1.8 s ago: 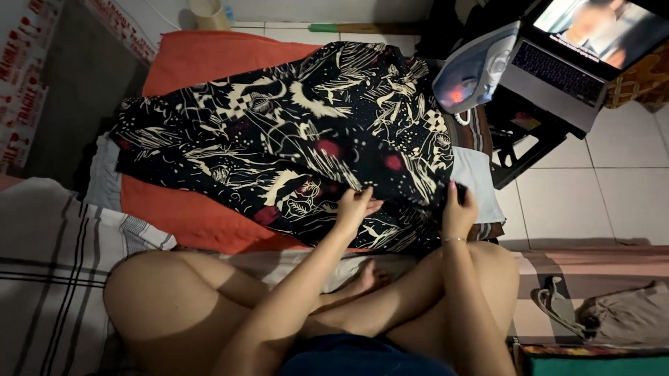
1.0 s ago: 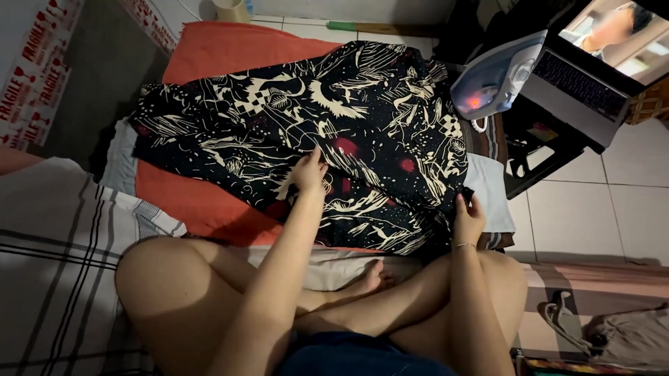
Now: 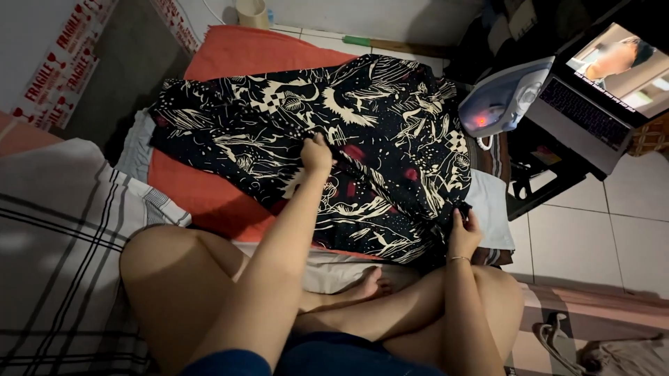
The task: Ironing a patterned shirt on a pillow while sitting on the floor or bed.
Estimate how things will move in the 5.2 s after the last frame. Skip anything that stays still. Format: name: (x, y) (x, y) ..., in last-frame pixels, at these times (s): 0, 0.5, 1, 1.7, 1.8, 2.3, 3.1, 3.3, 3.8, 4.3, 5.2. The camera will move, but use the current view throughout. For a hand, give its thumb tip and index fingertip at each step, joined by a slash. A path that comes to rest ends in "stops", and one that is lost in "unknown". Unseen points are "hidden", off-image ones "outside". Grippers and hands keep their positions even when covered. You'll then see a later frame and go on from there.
left hand: (319, 133)/(319, 143) (324, 146)/(324, 150) (306, 157)/(307, 161) (309, 162)/(303, 162) (310, 163)/(305, 160) (324, 158)/(313, 157) (322, 163)/(309, 156) (318, 166)/(307, 151) (306, 156)/(291, 142) (285, 138)/(276, 143) (270, 133)/(262, 139)
right hand: (457, 209)/(462, 205) (454, 209)/(461, 206) (457, 210)/(466, 206) (451, 207)/(467, 204) (452, 208)/(468, 205) (419, 216)/(436, 210) (409, 202)/(419, 206) (405, 208)/(418, 209) (430, 216)/(445, 227) (441, 215)/(449, 226) (435, 218)/(462, 207)

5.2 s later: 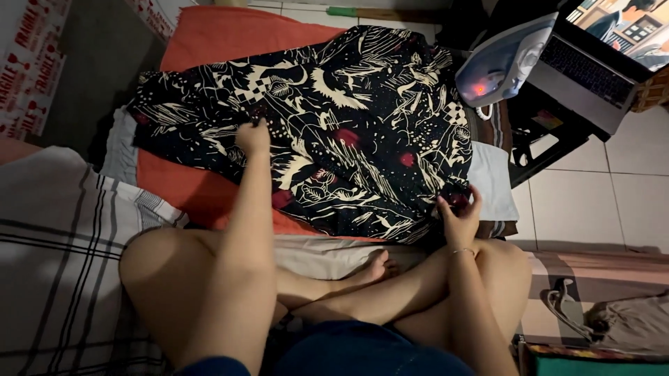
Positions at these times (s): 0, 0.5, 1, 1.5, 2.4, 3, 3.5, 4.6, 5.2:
left hand: (263, 119)/(255, 127) (241, 113)/(229, 111) (374, 198)/(377, 183) (381, 199)/(382, 197) (381, 192)/(387, 184) (385, 192)/(386, 186) (370, 197)/(377, 188) (393, 203)/(402, 192) (385, 193)/(382, 184)
right hand: (440, 199)/(467, 186) (448, 197)/(460, 187) (449, 207)/(470, 211) (463, 204)/(465, 203) (455, 194)/(458, 194) (457, 194)/(462, 194) (435, 201)/(456, 187) (454, 203)/(460, 203) (446, 204)/(455, 198)

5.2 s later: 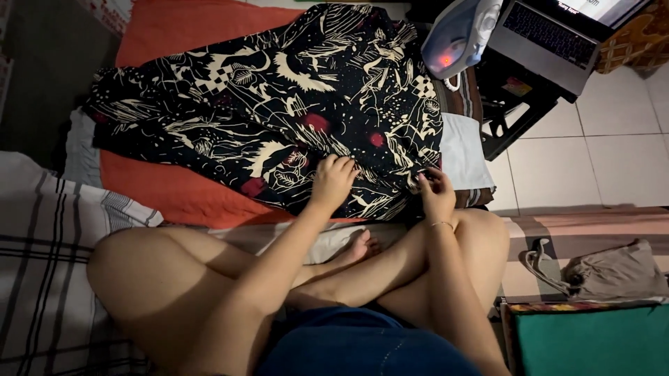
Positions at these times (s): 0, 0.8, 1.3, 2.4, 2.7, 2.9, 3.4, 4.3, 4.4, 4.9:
black patterned garment: (293, 113) (294, 114) (294, 115) (310, 135) (310, 135) (310, 135) (305, 131) (282, 133) stops
blue and white iron: (461, 35) (461, 35) (461, 35) (377, 45) (269, 114) (226, 102) (157, 84) (181, 103) (153, 93) (203, 124)
left hand: (358, 171)/(355, 162) (345, 185)/(343, 178) (345, 181)/(346, 175) (380, 197)/(388, 183) (371, 224)/(385, 204) (321, 222)/(332, 216) (99, 118)/(115, 124) (62, 113)/(81, 120) (63, 114)/(82, 120) (64, 119)/(81, 123)
right hand: (420, 177)/(429, 169) (418, 183)/(423, 173) (419, 185)/(418, 180) (375, 33)/(392, 31) (246, 94)/(281, 97) (201, 85)/(239, 86) (132, 62)/(166, 63) (159, 87)/(196, 86) (130, 75)/(169, 77) (179, 107)/(217, 112)

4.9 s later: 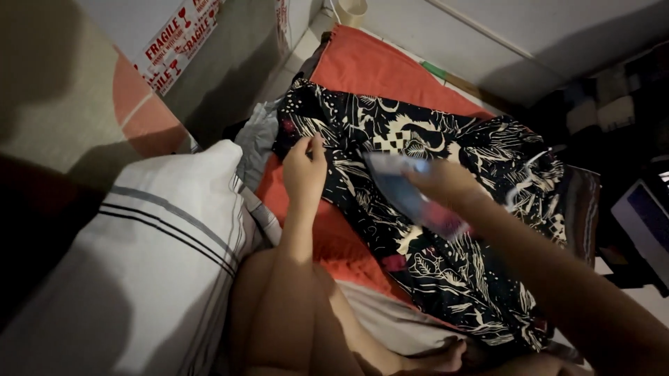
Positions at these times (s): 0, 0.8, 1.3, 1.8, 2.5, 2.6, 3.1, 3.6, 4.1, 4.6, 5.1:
black patterned garment: (429, 207) (430, 209) (431, 204) (434, 198) (437, 193) (437, 193) (437, 193) (437, 193) (427, 193) (429, 194) (433, 194)
blue and white iron: (416, 192) (386, 147) (466, 255) (439, 182) (486, 236) (494, 242) (455, 144) (456, 127) (422, 111) (405, 106) (479, 160)
left hand: (319, 136)/(317, 139) (326, 136)/(325, 141) (328, 138)/(325, 146) (337, 139)/(332, 145) (365, 158)/(360, 134) (366, 157)/(360, 134) (365, 158)/(358, 135) (365, 155)/(357, 135) (359, 133)/(347, 132) (362, 134)/(345, 136) (376, 148)/(368, 154)
right hand: (408, 169)/(426, 183) (377, 116)/(395, 128) (461, 236)/(475, 258) (436, 165)/(458, 178) (482, 216)/(494, 236) (488, 224)/(503, 240) (448, 127)/(463, 141) (445, 115)/(463, 124) (413, 105)/(431, 113) (389, 94)/(413, 109) (475, 135)/(492, 157)

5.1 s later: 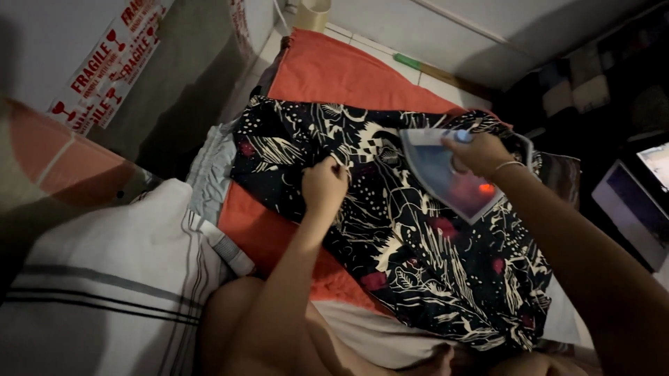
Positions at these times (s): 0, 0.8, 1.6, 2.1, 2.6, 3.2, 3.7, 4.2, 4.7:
black patterned garment: (410, 207) (407, 207) (415, 200) (410, 191) (423, 214) stops
blue and white iron: (452, 170) (468, 189) (469, 268) (486, 288) (496, 270) (504, 318) (541, 297) (534, 332) (537, 330)
left hand: (344, 166)/(337, 172) (344, 167)/(337, 173) (342, 163)/(331, 164) (333, 156)/(325, 162) (365, 227)/(355, 200) (406, 271)/(408, 247) stops
right hand: (446, 141)/(467, 162) (470, 164)/(485, 186) (462, 252)/(478, 256) (479, 269)/(488, 279) (500, 246)/(510, 261) (499, 298)/(511, 308) (547, 270)/(557, 289) (536, 326)/(548, 318) (541, 321)/(553, 319)

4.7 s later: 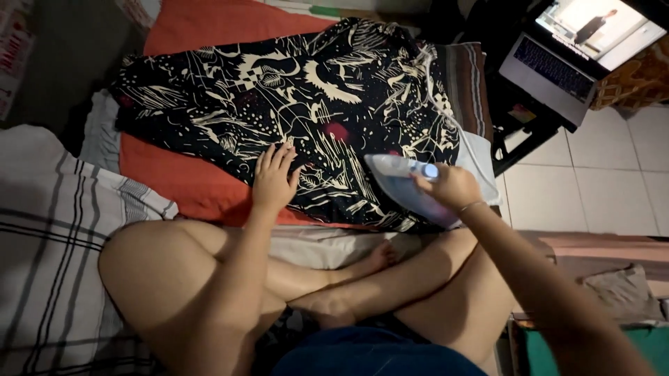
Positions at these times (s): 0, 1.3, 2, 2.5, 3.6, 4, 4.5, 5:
black patterned garment: (308, 121) (308, 121) (308, 121) (308, 121) (311, 137) (325, 147) (337, 144) (351, 141)
blue and white iron: (416, 188) (399, 170) (345, 105) (400, 187) (396, 172) (417, 163) (486, 69) (477, 88)
left hand: (298, 169)/(293, 149) (294, 173)/(291, 149) (296, 174)/(295, 151) (295, 173)/(293, 150) (187, 57)/(174, 59) (210, 149)/(200, 140) unknown
right hand: (413, 177)/(431, 176) (390, 147)/(410, 163) (335, 75)/(354, 97) (391, 171)/(410, 176) (391, 157)/(408, 157) (428, 165)/(435, 157) (481, 80)/(487, 83) (469, 102)/(473, 103)

